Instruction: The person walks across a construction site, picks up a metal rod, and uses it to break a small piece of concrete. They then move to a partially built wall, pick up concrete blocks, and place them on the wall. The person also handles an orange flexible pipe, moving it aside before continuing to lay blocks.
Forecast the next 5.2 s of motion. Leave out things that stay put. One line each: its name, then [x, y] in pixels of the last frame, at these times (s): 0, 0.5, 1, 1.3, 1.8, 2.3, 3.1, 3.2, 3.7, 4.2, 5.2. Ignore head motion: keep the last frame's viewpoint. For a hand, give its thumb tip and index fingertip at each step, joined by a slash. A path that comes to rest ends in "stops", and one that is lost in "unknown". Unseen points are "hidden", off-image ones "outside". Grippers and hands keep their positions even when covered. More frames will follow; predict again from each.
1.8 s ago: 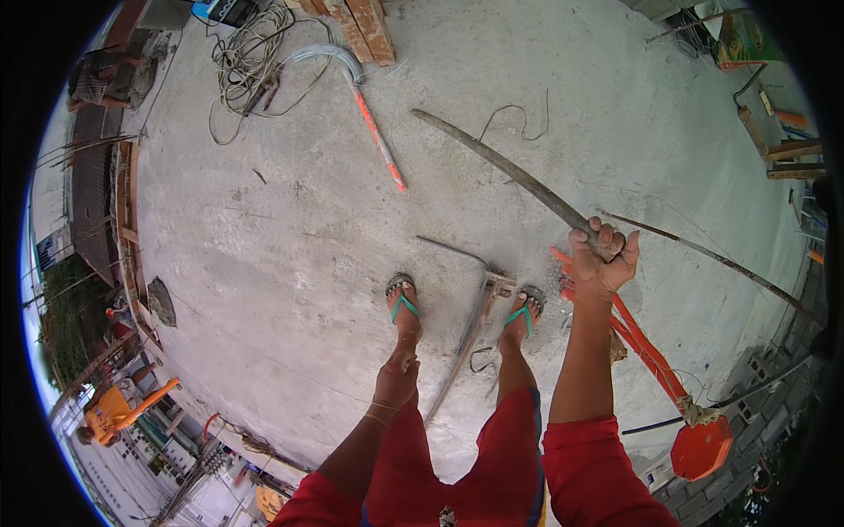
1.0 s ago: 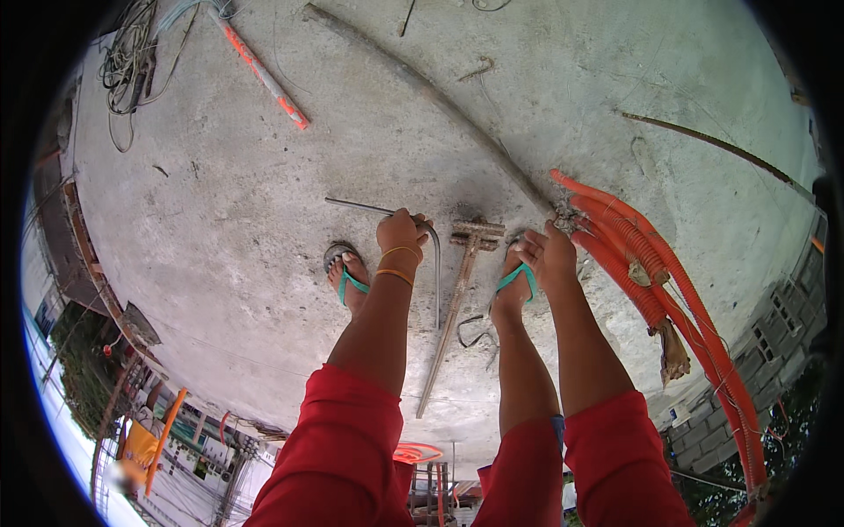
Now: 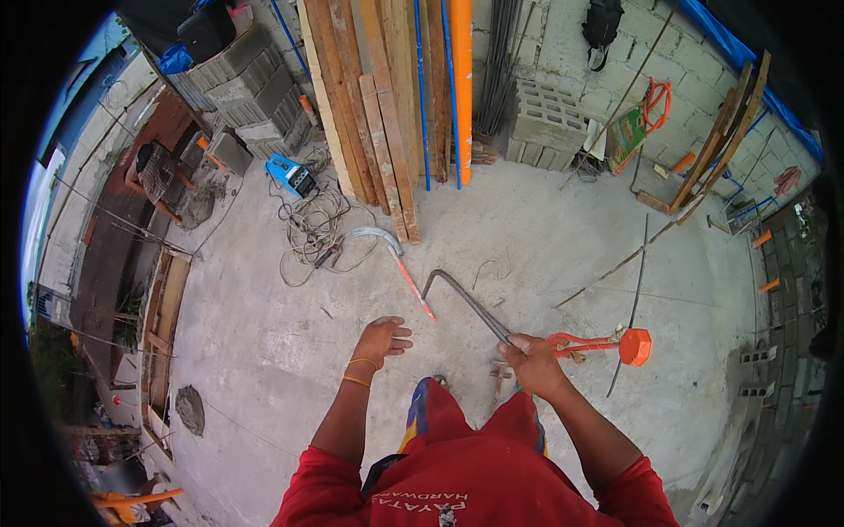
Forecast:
bent L-shaped metal rod: [475, 306] [671, 374] [719, 446] [683, 488] [712, 482] [747, 431] [797, 337] [801, 326] [809, 300] [813, 295] [829, 304]
left hand: [396, 322]/[402, 321] [418, 349]/[418, 347] [562, 368]/[553, 369] [603, 386]/[595, 382] [706, 366]/[700, 361] [745, 318]/[739, 317] [757, 264]/[754, 266] [757, 256]/[755, 258] [778, 249]/[776, 250] [783, 251]/[781, 252] [799, 263]/[797, 264]
right hand: [499, 346]/[502, 354] [646, 427]/[629, 430] [706, 447]/[705, 444] [672, 484]/[672, 483] [690, 487]/[689, 483] [726, 444]/[723, 442] [787, 344]/[786, 343] [792, 333]/[790, 333] [801, 308]/[800, 308] [806, 303]/[805, 302] [825, 310]/[824, 309]

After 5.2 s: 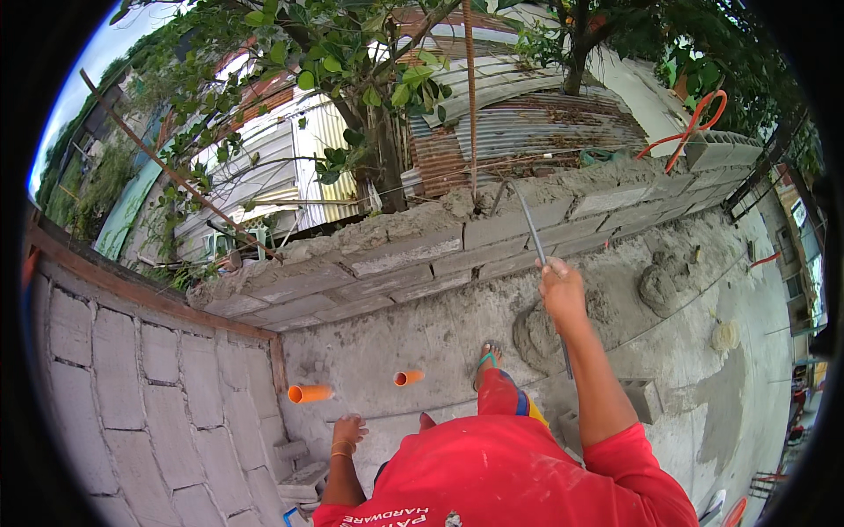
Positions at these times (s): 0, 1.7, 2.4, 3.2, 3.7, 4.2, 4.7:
bent L-shaped metal rod: [539, 250] [511, 201] [495, 214] [495, 222] [496, 230] [505, 250] [504, 248]
left hand: [357, 416]/[360, 415] [516, 199]/[520, 210] [499, 213]/[500, 224] [502, 223]/[500, 234] [500, 231]/[498, 240] stops
right hand: [543, 268]/[535, 266] [532, 232]/[528, 228] [509, 237]/[506, 238] [508, 249]/[503, 252] [508, 252]/[502, 255] [529, 265]/[528, 271] [531, 303]/[532, 309]

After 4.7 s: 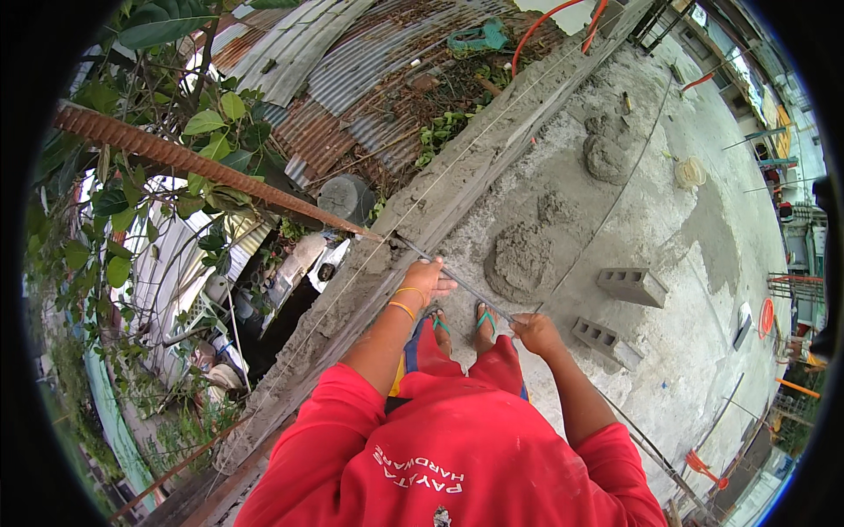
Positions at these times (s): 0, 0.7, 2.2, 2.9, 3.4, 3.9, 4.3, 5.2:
bent L-shaped metal rod: [450, 275] [456, 276] [451, 286] [462, 298] [460, 295] [478, 297] [477, 295] [474, 291]
hollow concrete block: [633, 286] [633, 286] [633, 286] [633, 286] [633, 286] [633, 286] [634, 293] [647, 272]
left hand: [439, 257]/[444, 268] [439, 257]/[442, 267] [483, 294]/[470, 305] [508, 327]/[504, 339] [509, 328]/[504, 336] [508, 320]/[495, 319] [610, 238]/[599, 238] [640, 218]/[630, 220]
right hand: [513, 325]/[515, 325] [513, 326]/[514, 318] [637, 334]/[632, 338] [675, 309]/[670, 313] [656, 347]/[650, 351] [675, 292]/[669, 299] [664, 287]/[658, 298] [664, 264]/[661, 266]

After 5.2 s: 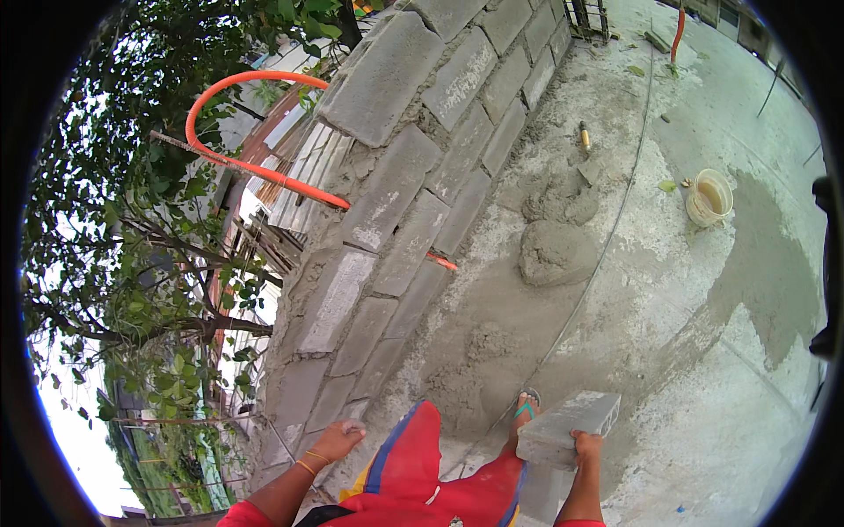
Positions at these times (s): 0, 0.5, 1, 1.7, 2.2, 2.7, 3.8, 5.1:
hollow concrete block: [568, 430] [656, 368] outside hidden [344, 28] [607, 202] [484, 256] [451, 224]
left hand: [366, 434]/[366, 431] [593, 352]/[633, 372] [565, 78]/[633, 53] unknown
right hand: [573, 432]/[582, 427] [640, 504]/[661, 484] unknown

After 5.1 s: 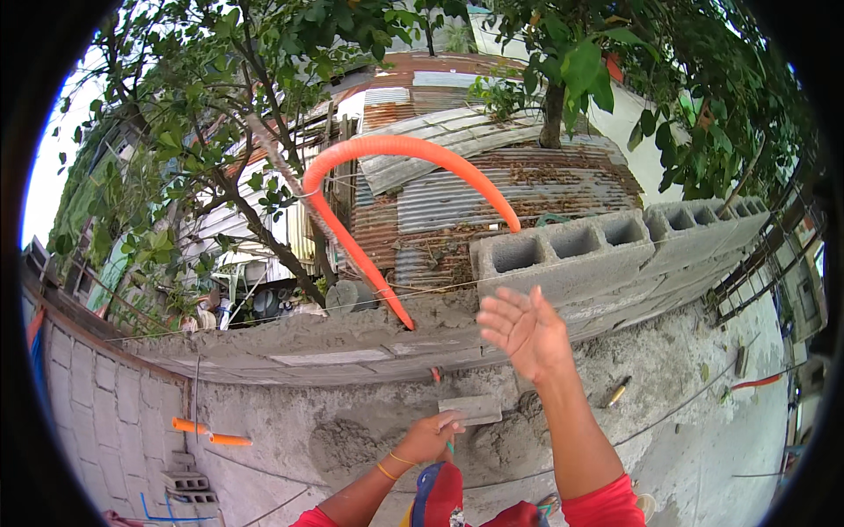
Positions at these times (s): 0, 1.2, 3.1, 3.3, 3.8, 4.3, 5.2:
orange flexible corrugated pipe: [363, 146] [468, 96] hidden hidden [692, 69] [539, 500] hidden
left hand: [457, 425]/[461, 415] [501, 46]/[485, 55] unknown
right hand: [536, 290]/[499, 297] [537, 32]/[522, 39] unknown

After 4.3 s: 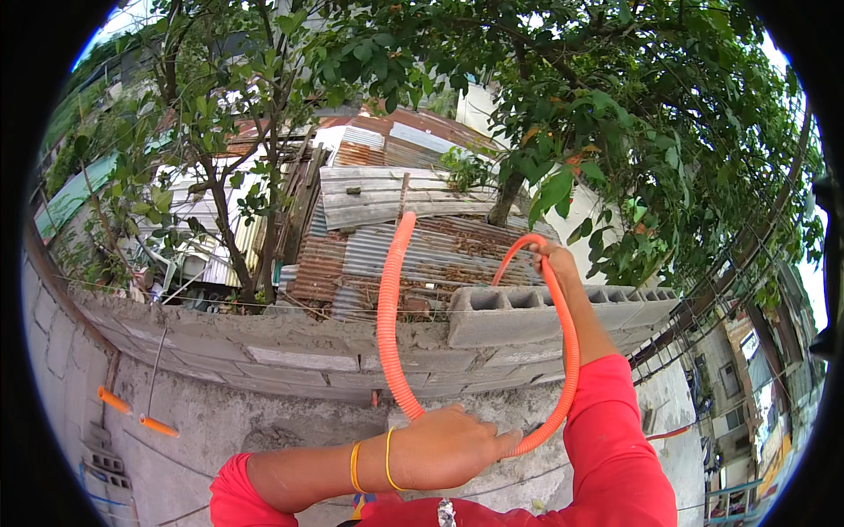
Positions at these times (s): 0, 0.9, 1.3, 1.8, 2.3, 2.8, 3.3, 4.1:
orange flexible corrugated pipe: [508, 448] [645, 478] outside [470, 511] outside outside [478, 482] [446, 463]
left hand: [470, 457]/[501, 439] [695, 59]/[658, 108] [560, 293]/[525, 265] [544, 230]/[538, 226] [465, 470]/[423, 341] outside/[343, 485] [543, 493]/[538, 464] [551, 499]/[560, 479]
right hand: [543, 246]/[537, 244] [665, 446]/[697, 401] outside [520, 526]/[525, 492] [648, 380]/[599, 368] [626, 403]/[623, 391] [588, 464]/[597, 429] [609, 449]/[592, 440]

